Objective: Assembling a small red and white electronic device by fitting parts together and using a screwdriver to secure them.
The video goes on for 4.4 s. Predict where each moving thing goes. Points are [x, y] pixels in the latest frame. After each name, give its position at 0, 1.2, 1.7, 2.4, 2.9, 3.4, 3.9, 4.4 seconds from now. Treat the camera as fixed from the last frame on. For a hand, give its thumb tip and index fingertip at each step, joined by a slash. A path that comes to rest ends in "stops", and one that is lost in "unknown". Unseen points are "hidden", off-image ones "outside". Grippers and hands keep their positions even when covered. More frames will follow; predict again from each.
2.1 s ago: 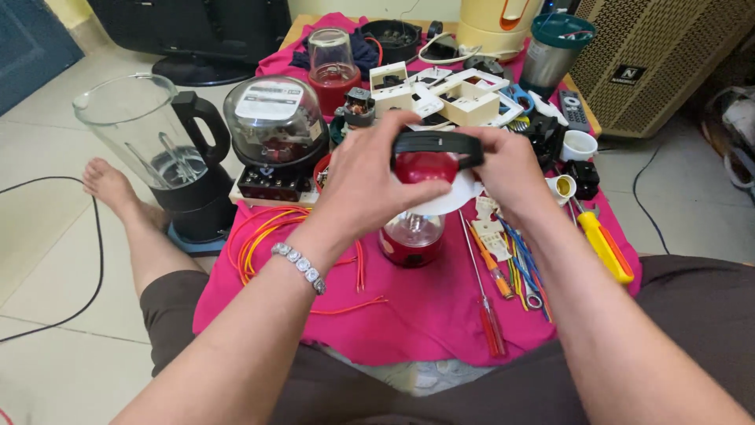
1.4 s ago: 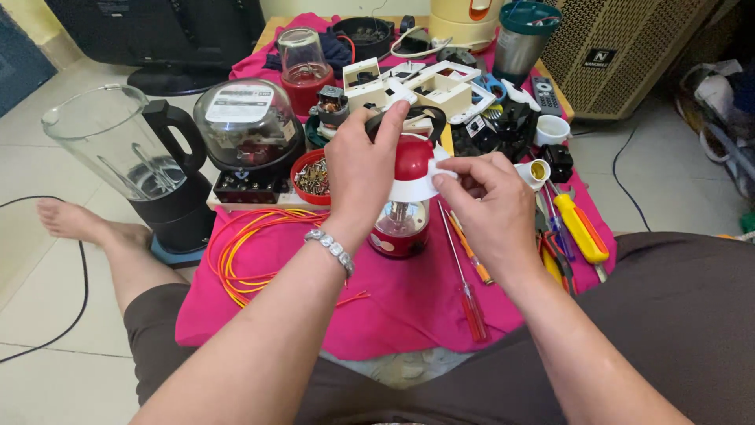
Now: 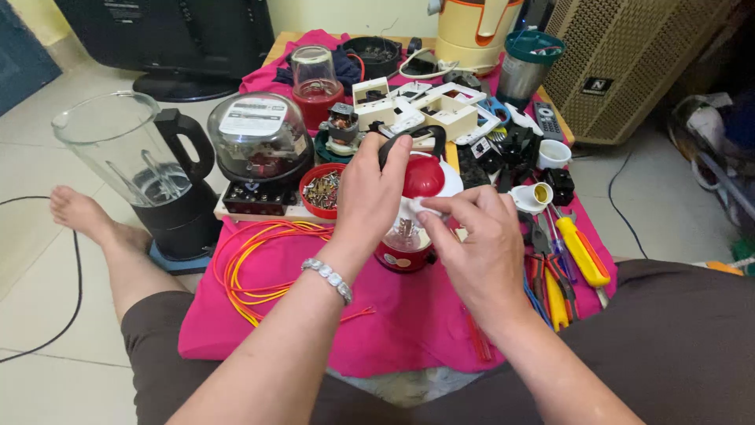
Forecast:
red and white lantern with black handle: [413, 203] [400, 214] [401, 216] [413, 216] stops
small white wipe: [422, 208] [414, 152] [410, 189] [429, 172] [459, 169] [451, 147] [448, 151] [450, 142]
left hand: [409, 139]/[395, 162] [398, 134]/[402, 157] [398, 133]/[402, 155] [401, 137]/[408, 157] [410, 132]/[409, 150] stops
right hand: [424, 215]/[424, 202] [418, 155]/[421, 147] [414, 192]/[415, 174] [433, 179]/[434, 162] [457, 174]/[457, 163] [437, 147]/[442, 129] [437, 157]/[436, 161] [438, 141]/[436, 131]

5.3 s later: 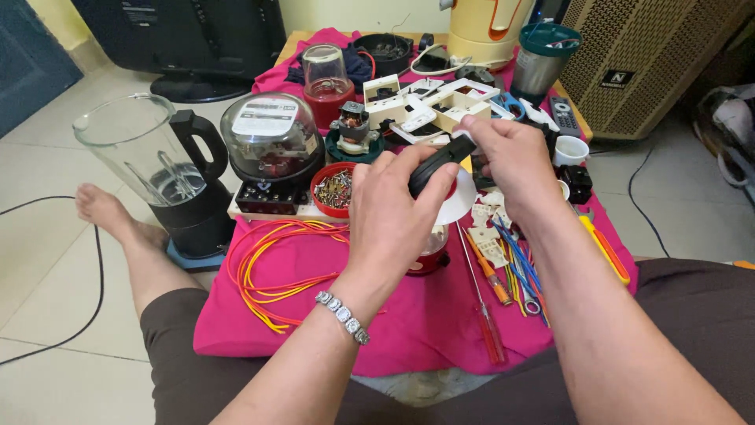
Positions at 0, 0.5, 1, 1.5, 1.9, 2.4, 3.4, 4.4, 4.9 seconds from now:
red and white lantern with black handle: [441, 208] [436, 208] [423, 220] [425, 215] [426, 212] [420, 220] [399, 229] [405, 225] [416, 213]
small white wipe: [462, 133] [469, 143] [445, 160] [463, 143] [470, 120] [428, 160] [402, 179] [408, 197] [411, 206]
left hand: [453, 172]/[438, 159] [453, 172]/[437, 156] [432, 192]/[426, 169] [434, 185]/[423, 172] [433, 187]/[422, 177] [430, 188]/[404, 162] [364, 168]/[384, 141] [407, 159]/[424, 162] [417, 165]/[415, 166]
right hand: [467, 119]/[463, 126] [444, 136]/[442, 131] [419, 155]/[425, 145] [437, 140]/[439, 129] [456, 121]/[456, 125] [409, 154]/[412, 146] [387, 190]/[375, 173] [403, 194]/[393, 185] [422, 197]/[415, 191]

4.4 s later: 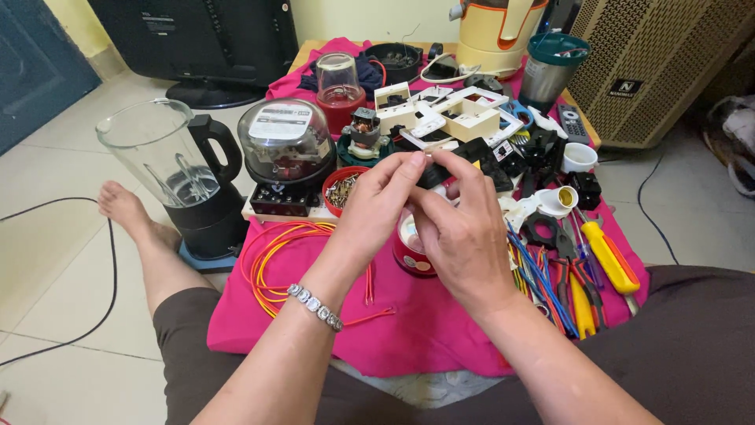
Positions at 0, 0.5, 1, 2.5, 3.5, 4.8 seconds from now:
red and white lantern with black handle: [413, 224] [424, 213] stops
small white wipe: [417, 197] [419, 206] [426, 187] hidden hidden [438, 170]
left hand: [417, 161]/[433, 164] [426, 167]/[424, 168] [412, 169]/[420, 142] [425, 175]/[417, 151] stops
right hand: [412, 194]/[402, 186] [430, 198]/[423, 192] [434, 170]/[433, 157] [430, 190]/[423, 177] [421, 198]/[424, 190] [437, 184]/[431, 172]

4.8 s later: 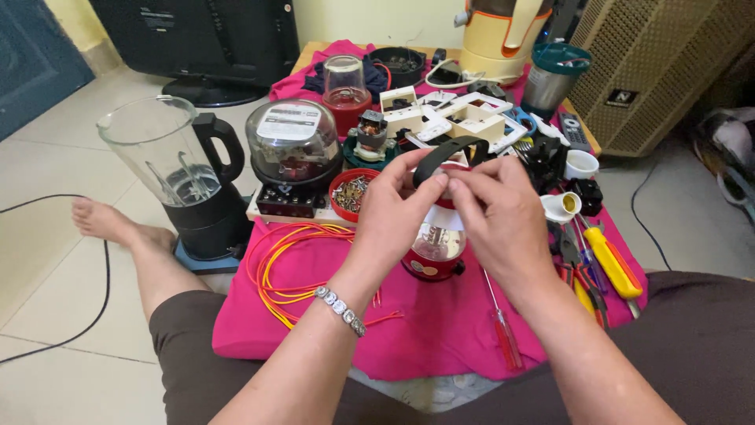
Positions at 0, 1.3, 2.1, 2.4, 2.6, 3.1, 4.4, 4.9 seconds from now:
small white wipe: [454, 172] [501, 190] [487, 185] [482, 153] [442, 178] [468, 150] [486, 223] [482, 214]
left hand: [444, 181]/[433, 156] [421, 170]/[421, 154] [441, 180]/[428, 149] [417, 165]/[424, 150] [413, 166]/[420, 148] [416, 172]/[410, 152] [405, 180]/[384, 178] [424, 162]/[425, 159]
right hand: [453, 186]/[447, 175] [499, 190]/[500, 177] [491, 189]/[493, 182] [489, 162]/[491, 150] [442, 192]/[436, 170] [468, 151]/[470, 149] [482, 218]/[478, 211] [478, 214]/[484, 202]

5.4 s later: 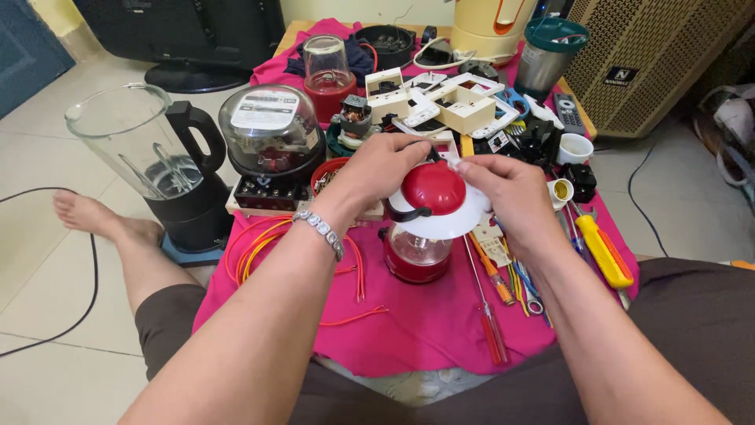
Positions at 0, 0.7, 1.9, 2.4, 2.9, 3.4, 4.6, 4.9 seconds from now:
small white wipe: [458, 166] [475, 191] [474, 202] [460, 159] [465, 192] [457, 158] [473, 191] [473, 184]
left hand: [427, 148]/[433, 146] [430, 150]/[434, 148] [425, 147]/[431, 147] [394, 147]/[401, 148] [399, 147]/[402, 146] [399, 147]/[404, 146] [452, 138]/[417, 147] [440, 136]/[405, 173]
right hand: [457, 169]/[461, 158] [485, 213]/[474, 186] [479, 209]/[481, 197] [464, 169]/[467, 163] [470, 197]/[472, 189] [459, 160]/[459, 169] [476, 202]/[480, 186] [474, 194]/[476, 179]

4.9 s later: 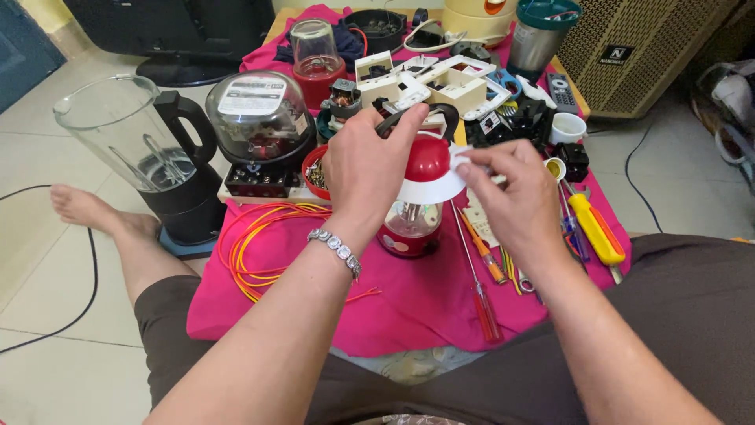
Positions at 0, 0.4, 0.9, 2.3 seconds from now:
small white wipe: [460, 159] [464, 139] [465, 160] [458, 131]
left hand: [424, 110]/[391, 150] [418, 117]/[409, 119] [395, 133]/[407, 124] [426, 120]/[416, 111]
right hand: [462, 170]/[463, 154] [461, 141]/[461, 135] [467, 168]/[469, 162] [467, 134]/[464, 125]

